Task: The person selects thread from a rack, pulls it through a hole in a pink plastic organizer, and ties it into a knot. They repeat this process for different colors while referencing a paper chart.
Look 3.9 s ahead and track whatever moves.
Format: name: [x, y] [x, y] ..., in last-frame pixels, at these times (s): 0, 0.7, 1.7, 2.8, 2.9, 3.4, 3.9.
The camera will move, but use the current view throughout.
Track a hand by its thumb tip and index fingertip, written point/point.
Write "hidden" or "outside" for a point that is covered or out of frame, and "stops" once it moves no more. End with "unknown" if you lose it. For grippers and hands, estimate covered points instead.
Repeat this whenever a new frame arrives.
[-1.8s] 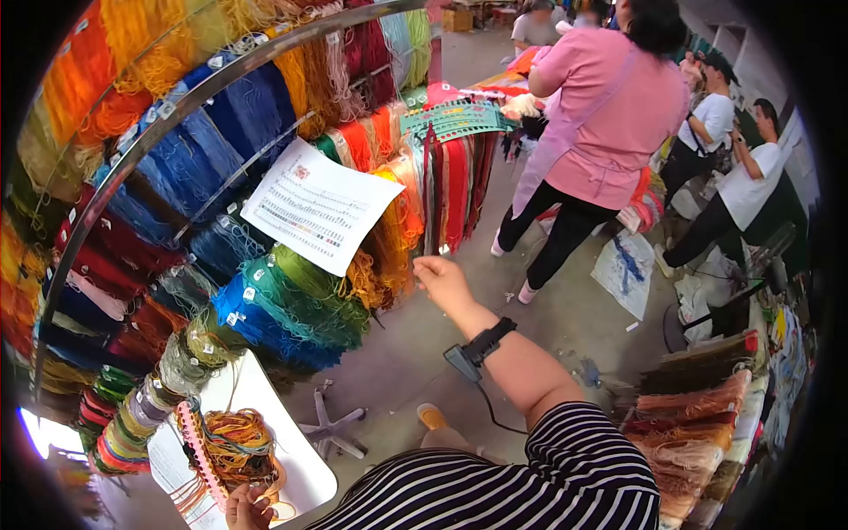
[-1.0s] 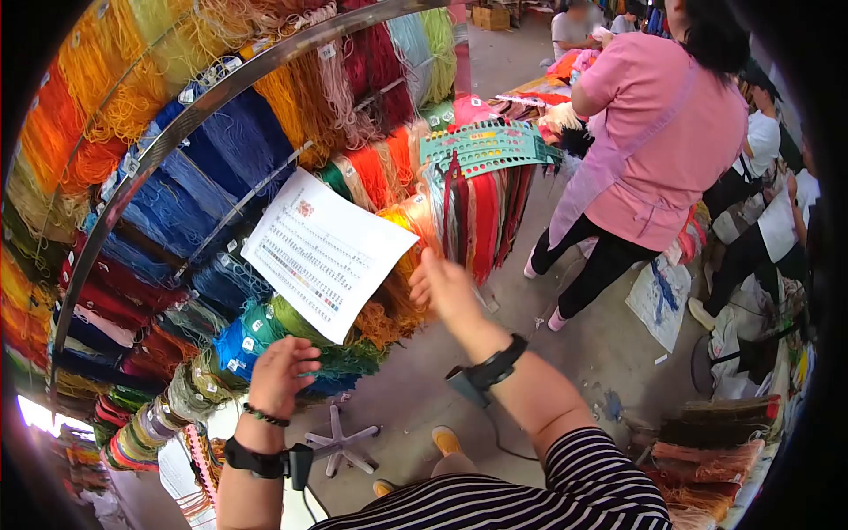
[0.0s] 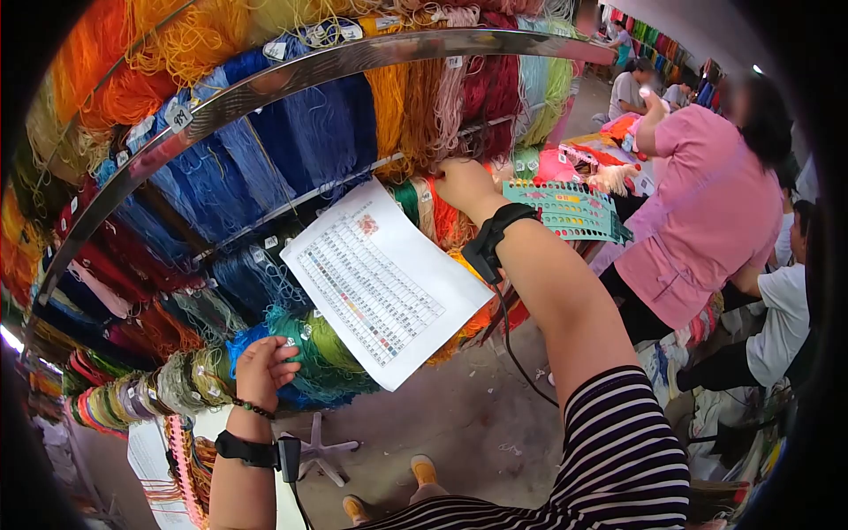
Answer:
coral orange thread strand: [441, 192] [481, 213] outside [164, 522] [165, 521] [168, 516] [171, 516]
left hand: [268, 340]/[281, 341] [270, 341]/[282, 341] outside [170, 515]/[178, 517] [172, 514]/[179, 515] [183, 515]/[182, 506] [185, 515]/[181, 502]
right hand: [441, 179]/[440, 170] [516, 224]/[517, 226] outside [184, 517]/[189, 517] [183, 518]/[187, 514] [187, 516]/[186, 511] [191, 516]/[188, 510]

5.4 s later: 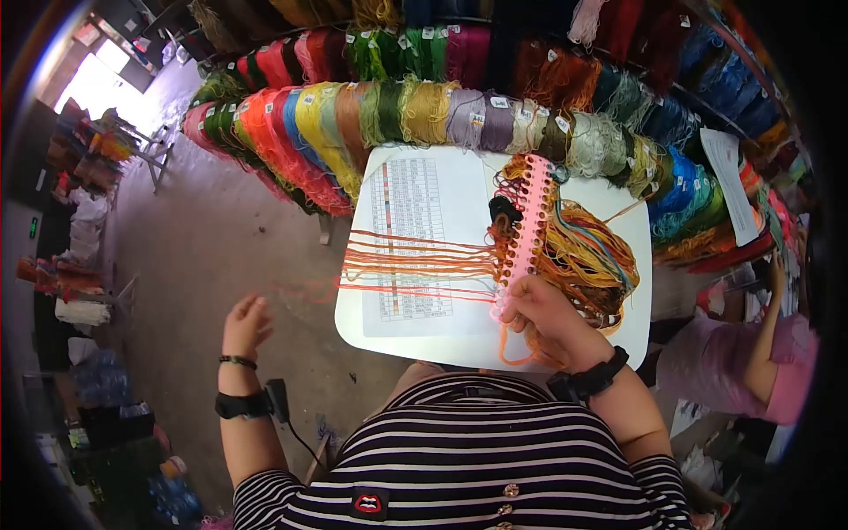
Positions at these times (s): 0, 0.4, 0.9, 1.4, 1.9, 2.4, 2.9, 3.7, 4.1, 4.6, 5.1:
coral orange thread strand: [404, 291] [430, 295] [437, 295] [437, 296] [425, 293] stops
left hand: [259, 297]/[260, 296] [357, 291]/[370, 294] [375, 299]/[387, 296] [373, 301]/[387, 298] [478, 346]/[484, 341] [664, 339]/[656, 330] [755, 283]/[747, 272] [733, 193]/[725, 163] stops
right hand: [514, 305]/[512, 300] [532, 313]/[524, 310] [547, 321]/[538, 316] [597, 333]/[584, 329] [678, 355]/[669, 351] [691, 385]/[680, 384] [711, 364]/[704, 363] [771, 196]/[768, 196] [761, 188]/[759, 189] [765, 185]/[763, 186] [789, 199]/[787, 194]

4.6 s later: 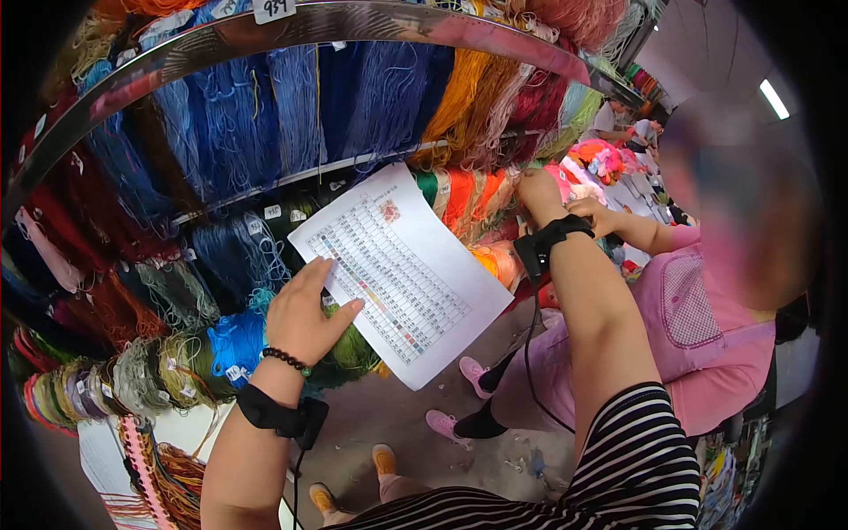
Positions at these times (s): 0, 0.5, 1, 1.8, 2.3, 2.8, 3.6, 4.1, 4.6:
pale pink thread strand: hidden [551, 188] [527, 323] outside [355, 307] [355, 304] [339, 310] stops
light peach thread strand: hidden hidden hidden hidden hidden hidden hidden [401, 188] [437, 200]
left hand: [354, 305]/[326, 264] [355, 307]/[327, 268] [354, 350]/[345, 314] outside/[356, 526] [347, 313]/[352, 303] [347, 314]/[350, 308] [331, 312]/[333, 308] stops
right hand: [520, 178]/[519, 180] [563, 187]/[556, 178] unknown

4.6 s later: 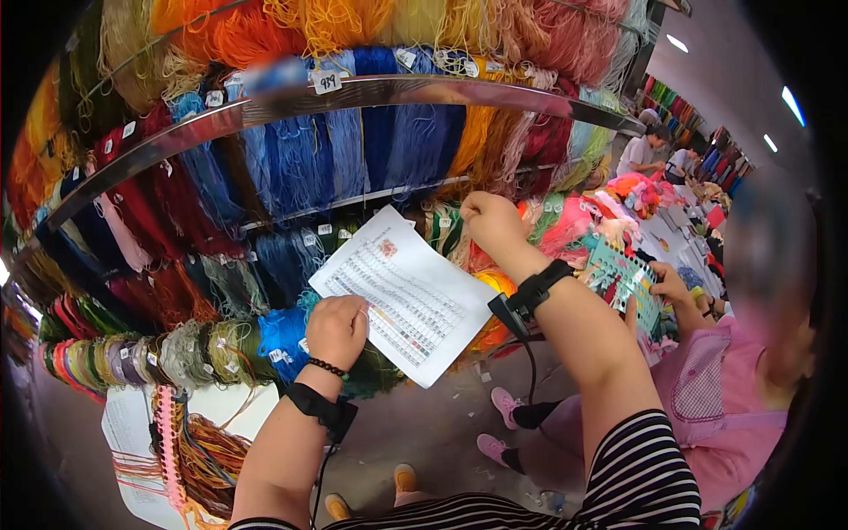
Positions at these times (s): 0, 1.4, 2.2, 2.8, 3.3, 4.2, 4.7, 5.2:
pale pink thread strand: [367, 307] hidden [159, 499] [162, 497] [162, 495] [160, 497] [159, 491] [152, 481]
light peach thread strand: [457, 225] outside [161, 500] [164, 498] [164, 497] [162, 499] [160, 492] [156, 485]
right hand: [469, 212]/[468, 212] outside [171, 505]/[169, 496] [166, 506]/[166, 498] [170, 505]/[169, 498] [174, 500]/[176, 494] [167, 499]/[167, 493] [170, 499]/[174, 493]

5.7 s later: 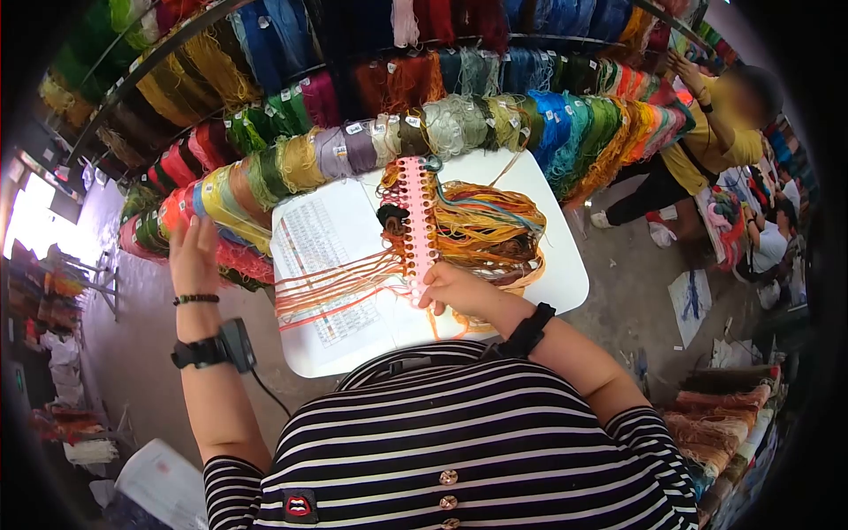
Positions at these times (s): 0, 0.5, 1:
pale pink thread strand: [338, 282] [388, 288] [395, 312]
light peach thread strand: [347, 285] [392, 290] [400, 303]
left hand: [202, 222]/[202, 212] [371, 281]/[365, 276] [388, 279]/[386, 277]
right hand: [427, 292]/[425, 283] [420, 298]/[419, 293] [401, 284]/[404, 286]

